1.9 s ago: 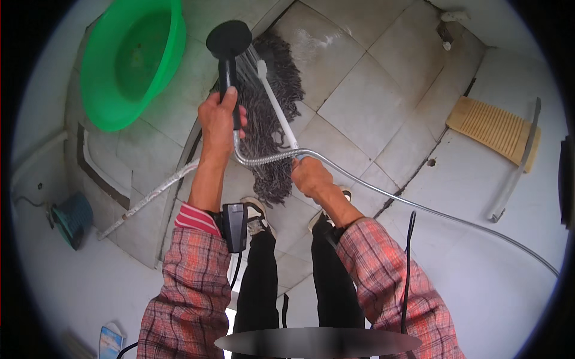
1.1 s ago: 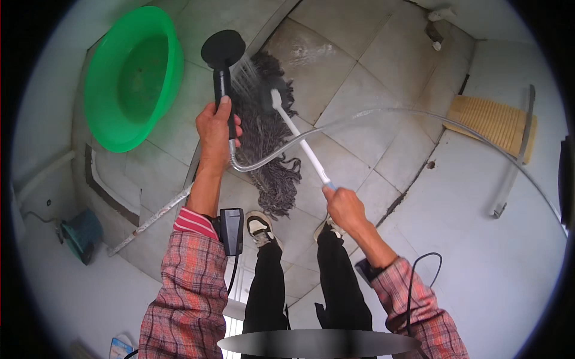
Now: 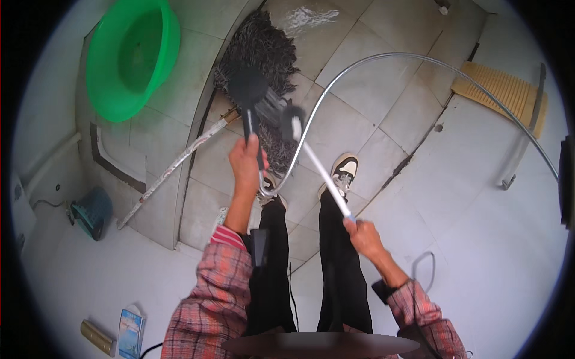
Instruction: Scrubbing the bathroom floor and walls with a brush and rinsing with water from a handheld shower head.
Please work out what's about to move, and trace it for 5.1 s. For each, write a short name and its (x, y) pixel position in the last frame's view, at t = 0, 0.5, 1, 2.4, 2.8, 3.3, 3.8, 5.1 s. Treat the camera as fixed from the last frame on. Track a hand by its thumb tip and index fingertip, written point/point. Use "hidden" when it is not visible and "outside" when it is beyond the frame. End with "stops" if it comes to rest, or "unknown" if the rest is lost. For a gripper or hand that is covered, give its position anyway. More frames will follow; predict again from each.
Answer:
black handheld shower head: (248, 106) (237, 146) (244, 164) (244, 123) (235, 117) (193, 87) (178, 28) outside
white long-handled scrub brush: (316, 163) (294, 186) (288, 196) (298, 124) (322, 126) (359, 155) (390, 167) (415, 151)
left hand: (253, 134)/(257, 146) (246, 171)/(255, 178) (251, 187)/(263, 190) (251, 155)/(265, 158) (243, 146)/(257, 150) (211, 110)/(230, 121) (190, 45)/(211, 58) outside/(290, 5)
right hand: (347, 220)/(353, 232) (305, 230)/(307, 249) (318, 237)/(329, 244) (314, 173)/(323, 184) (339, 195)/(344, 205) (381, 218)/(387, 229) (425, 223)/(436, 230) (426, 211)/(425, 230)

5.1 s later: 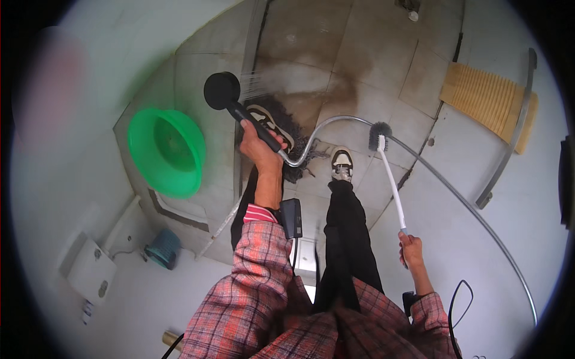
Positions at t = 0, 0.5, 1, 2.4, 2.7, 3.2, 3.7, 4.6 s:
black handheld shower head: (234, 107) (239, 96) (239, 95) (221, 131) (217, 126) (227, 125) (227, 123) (253, 154)
white long-handled scrub brush: (392, 184) (393, 187) (385, 190) (388, 183) (389, 179) (376, 163) (387, 175) (388, 188)
left hand: (242, 121)/(262, 127) (243, 111)/(266, 121) (242, 115)/(267, 120) (227, 144)/(251, 151) (224, 142)/(250, 148) (234, 140)/(258, 146) (235, 138)/(262, 144) (258, 170)/(282, 174)
right hand: (401, 231)/(402, 245) (400, 232)/(402, 244) (397, 234)/(399, 247) (403, 225)/(405, 239) (401, 215)/(403, 229) (388, 193)/(392, 204) (399, 208)/(402, 220) (397, 217)/(400, 229)

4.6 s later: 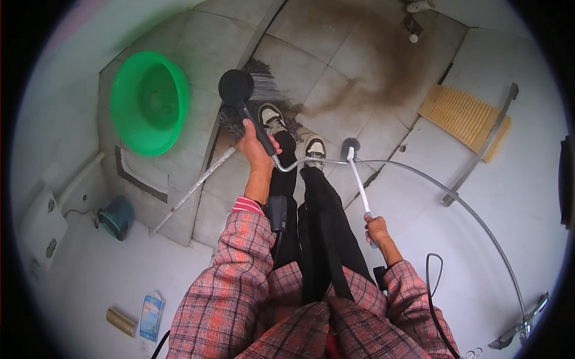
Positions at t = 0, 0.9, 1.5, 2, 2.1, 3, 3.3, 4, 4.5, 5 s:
black handheld shower head: (243, 105) (212, 70) (178, 47) (177, 29) (189, 24) (285, 84) (316, 107) (277, 125) (263, 124) (253, 122)
white long-handled scrub brush: (359, 184) (354, 156) (356, 157) (343, 162) (347, 162) (354, 183) (352, 204) (338, 191) (339, 112) (321, 75)
left hand: (243, 120)/(263, 133) (213, 81)/(234, 92) (182, 58)/(204, 57) (176, 37)/(198, 33) (182, 33)/(204, 30) (278, 99)/(304, 114) (308, 122)/(328, 138) (300, 142)/(296, 142) (286, 144)/(285, 140) (284, 139)/(282, 133)
right hand: (366, 215)/(367, 228) (361, 193)/(366, 208) (362, 200)/(362, 215) (352, 219)/(352, 232) (351, 220)/(350, 234) (352, 230)/(355, 237) (347, 245)/(351, 250) (338, 236)/(342, 242) (338, 167)/(342, 175) (323, 123)/(328, 124)

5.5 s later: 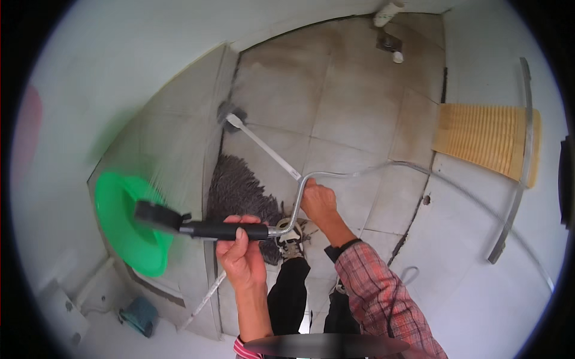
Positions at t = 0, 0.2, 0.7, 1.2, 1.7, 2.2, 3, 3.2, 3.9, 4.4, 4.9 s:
black handheld shower head: (190, 227) (195, 219) (250, 188) (319, 201) (372, 195) (392, 190) (480, 233) (506, 229) (509, 196) (503, 213) (507, 253)
white long-handled scrub brush: (264, 146) (278, 124) (329, 192) (376, 239) (392, 150) (394, 136) (374, 243) (373, 248) (372, 241) (371, 257) (362, 263)
left hand: (242, 232)/(236, 220) (247, 222)/(240, 211) (303, 212)/(297, 200) (369, 239)/(363, 220) (387, 238)/(386, 225) (397, 239)/(390, 227) (448, 243)/(461, 218) (475, 237)/(492, 214) (480, 224)/(490, 193) (470, 244)/(484, 214) (471, 254)/(494, 234)
right hand: (304, 196)/(308, 193) (318, 171)/(321, 170) (358, 239)/(365, 244) (386, 287)/(389, 293) (415, 208)/(411, 218) (419, 180)/(413, 190) (403, 286)/(400, 295) (408, 295)/(404, 305) (413, 292)/(408, 301) (411, 295)/(408, 306) (403, 299)/(400, 309)

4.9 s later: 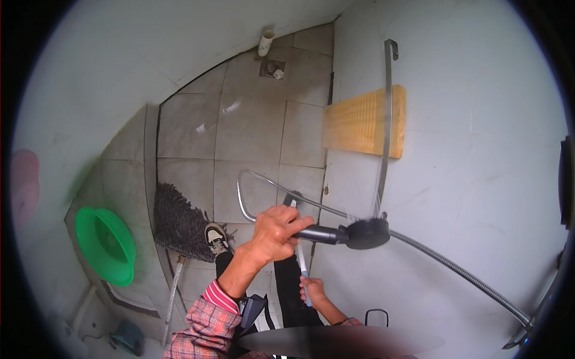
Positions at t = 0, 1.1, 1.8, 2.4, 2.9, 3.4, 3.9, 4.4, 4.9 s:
black handheld shower head: (343, 235) (358, 208) (335, 215) (289, 139) (231, 97) (284, 139) (468, 320) hidden hidden
white long-handled scrub brush: (300, 254) (315, 241) (302, 237) (271, 210) (260, 184) (260, 184) (260, 184) (260, 184) hidden
small white plastic cap: (279, 74) (279, 74) (279, 74) (279, 74) (288, 79) (308, 196) (328, 355) outside hidden
left hand: (295, 236)/(309, 220) (308, 233)/(313, 209) (297, 239)/(300, 218) (267, 185)/(259, 161) (219, 145)/(209, 124) (261, 186)/(254, 159) outside/(364, 335) unknown
right hand: (301, 277)/(302, 285) (313, 273)/(313, 279) (297, 280)/(307, 276) (252, 211)/(257, 215) (287, 80)/(292, 71) (269, 234)/(271, 229) outside outside unknown

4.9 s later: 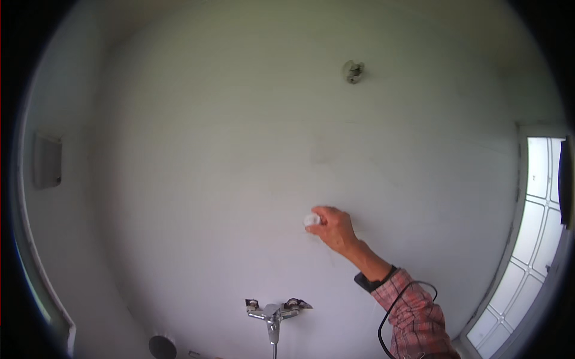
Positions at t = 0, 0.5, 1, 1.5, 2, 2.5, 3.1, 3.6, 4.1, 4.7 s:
black handheld shower head: (163, 347) (167, 335) (178, 343) (181, 343) (181, 357) outside outside (174, 356) (173, 357) (183, 342)
small white plastic cap: (312, 221) (368, 61) (354, 56) (355, 54) (354, 54) (358, 52) (360, 50) (357, 53) (363, 44) (360, 49)
right hand: (311, 227)/(314, 213) (370, 56)/(371, 59) (354, 51)/(350, 50) (359, 47)/(354, 48) (358, 48)/(351, 49) (356, 45)/(353, 47) (361, 45)/(367, 46) (355, 50)/(355, 45) (366, 44)/(370, 44) (361, 56)/(359, 46)

